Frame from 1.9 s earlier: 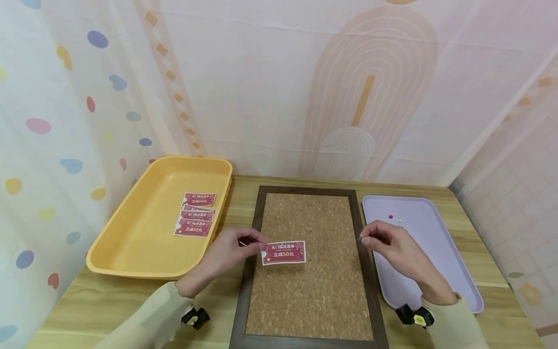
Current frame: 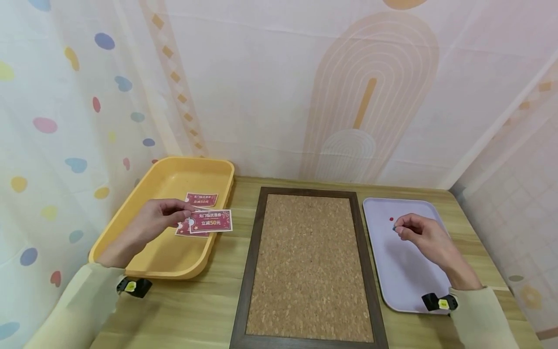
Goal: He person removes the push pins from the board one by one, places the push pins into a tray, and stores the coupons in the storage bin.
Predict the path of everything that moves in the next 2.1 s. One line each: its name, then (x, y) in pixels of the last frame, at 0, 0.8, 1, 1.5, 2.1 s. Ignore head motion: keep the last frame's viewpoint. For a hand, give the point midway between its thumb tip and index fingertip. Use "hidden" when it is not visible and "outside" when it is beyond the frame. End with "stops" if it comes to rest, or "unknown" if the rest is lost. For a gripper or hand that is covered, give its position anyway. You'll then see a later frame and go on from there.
red paper coupon: (210, 221) (192, 220) (190, 220) (191, 226) (191, 229)
blue push pin: (394, 229) (392, 229) (392, 230) (388, 234) (386, 238)
left hand: (181, 211) (168, 210) (166, 211) (166, 215) (168, 219)
right hand: (382, 228) (379, 228) (379, 229) (376, 233) (373, 236)

